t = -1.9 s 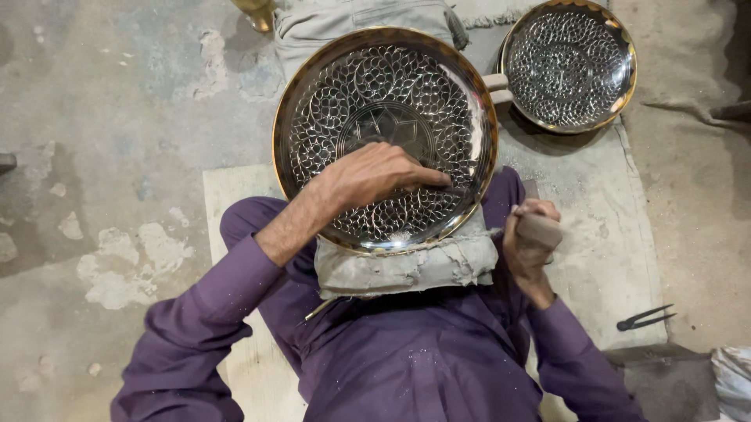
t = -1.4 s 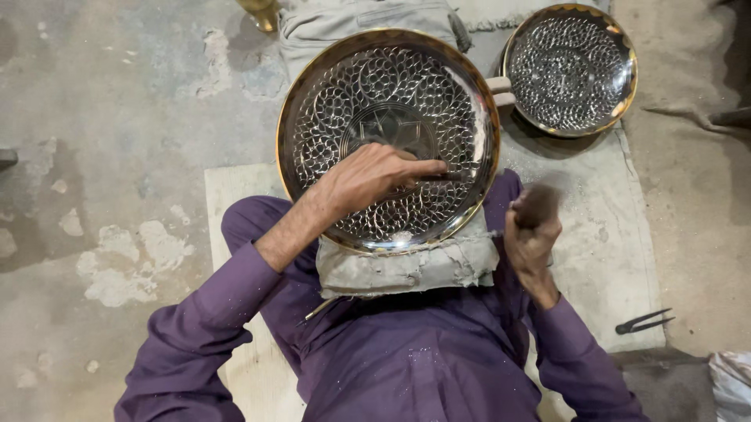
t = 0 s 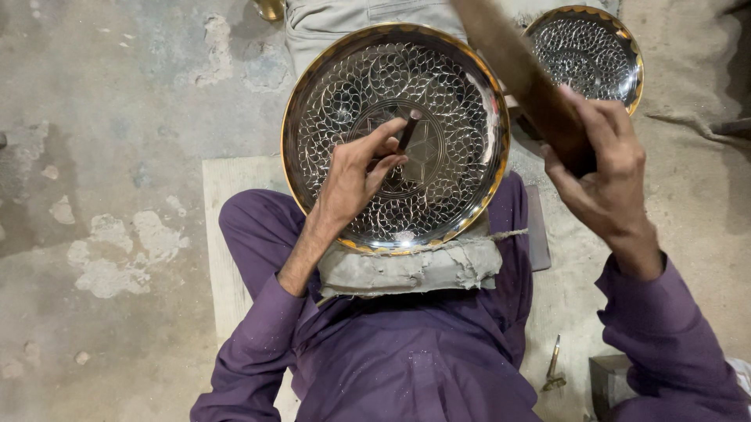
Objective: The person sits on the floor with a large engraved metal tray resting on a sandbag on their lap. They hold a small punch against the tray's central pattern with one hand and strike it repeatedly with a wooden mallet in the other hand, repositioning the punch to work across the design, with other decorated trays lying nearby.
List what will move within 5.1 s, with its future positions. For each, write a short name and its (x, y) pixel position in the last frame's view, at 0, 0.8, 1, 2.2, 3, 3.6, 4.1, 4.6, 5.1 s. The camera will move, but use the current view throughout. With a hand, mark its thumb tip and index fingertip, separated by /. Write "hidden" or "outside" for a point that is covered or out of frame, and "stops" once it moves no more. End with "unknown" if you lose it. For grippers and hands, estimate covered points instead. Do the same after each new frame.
wooden mallet stick: (530, 84) (513, 68) (472, 92) (461, 77) (506, 90) (497, 94) (464, 99) (461, 101) (473, 111)
small dark metal punch: (406, 135) (405, 138) (402, 137) (389, 145) (391, 139) (405, 147) (391, 143) (378, 153) (373, 164)
left hand: (402, 159)/(402, 117) (403, 160)/(402, 123) (400, 155)/(397, 120) (396, 164)/(380, 134) (394, 163)/(385, 123) (397, 167)/(401, 126) (391, 167)/(386, 132) (389, 169)/(370, 138) (387, 172)/(359, 149)
right hand: (550, 153)/(566, 95) (527, 130)/(522, 81) (517, 129)/(520, 83) (513, 116)/(505, 71) (525, 145)/(536, 83) (533, 145)/(533, 89) (504, 120)/(493, 80) (493, 101)/(461, 77) (486, 105)/(443, 80)

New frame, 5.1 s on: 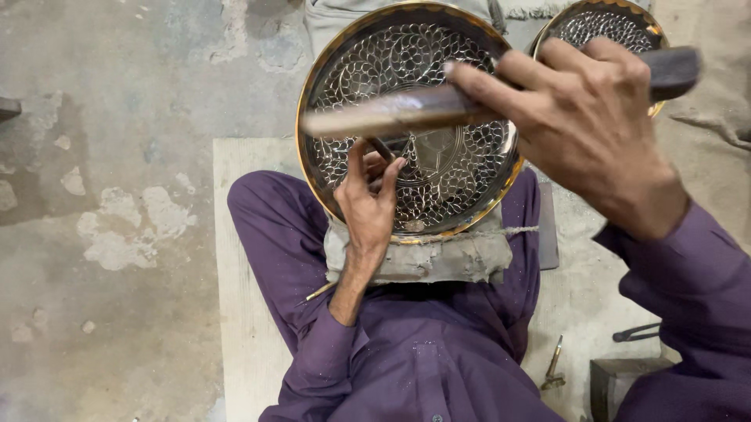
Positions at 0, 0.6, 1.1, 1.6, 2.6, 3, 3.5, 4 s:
wooden mallet stick: (493, 101) (483, 93) (482, 94) (469, 97) (515, 92) (508, 120) (540, 155) (540, 132)
small dark metal punch: (385, 151) (392, 141) (392, 141) (402, 140) (421, 137) (438, 146) (451, 157) (447, 149)
left hand: (398, 161)/(372, 135) (404, 158)/(385, 126) (404, 161)/(383, 128) (406, 163)/(396, 130) (418, 158)/(421, 120) (422, 165)/(439, 129) (422, 170)/(463, 141) (425, 171)/(449, 133)
right hand: (507, 95)/(464, 67) (508, 92)/(488, 69) (518, 92)/(481, 64) (524, 108)/(500, 74) (536, 149)/(548, 116) (537, 148)/(544, 124) (533, 195)/(544, 171) (545, 184)/(551, 152)

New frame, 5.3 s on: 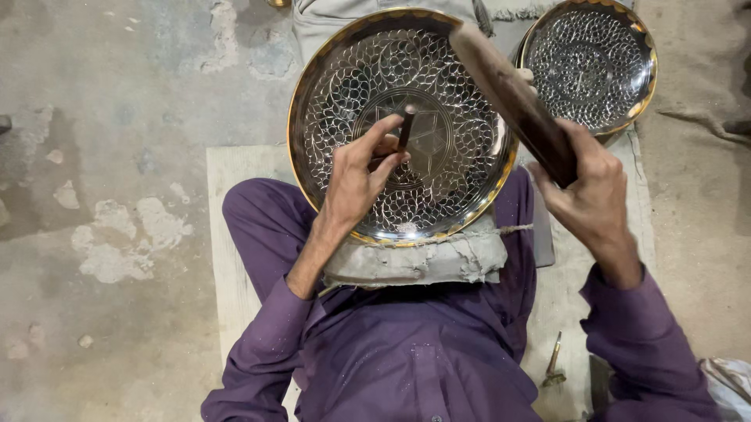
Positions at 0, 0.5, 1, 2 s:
wooden mallet stick: (519, 105) (500, 111) (485, 95) (536, 84)
small dark metal punch: (405, 130) (404, 135) (398, 134) (419, 138)
right hand: (533, 162)/(546, 116) (528, 115)/(508, 85) (515, 110)/(508, 69) (525, 134)/(529, 105)

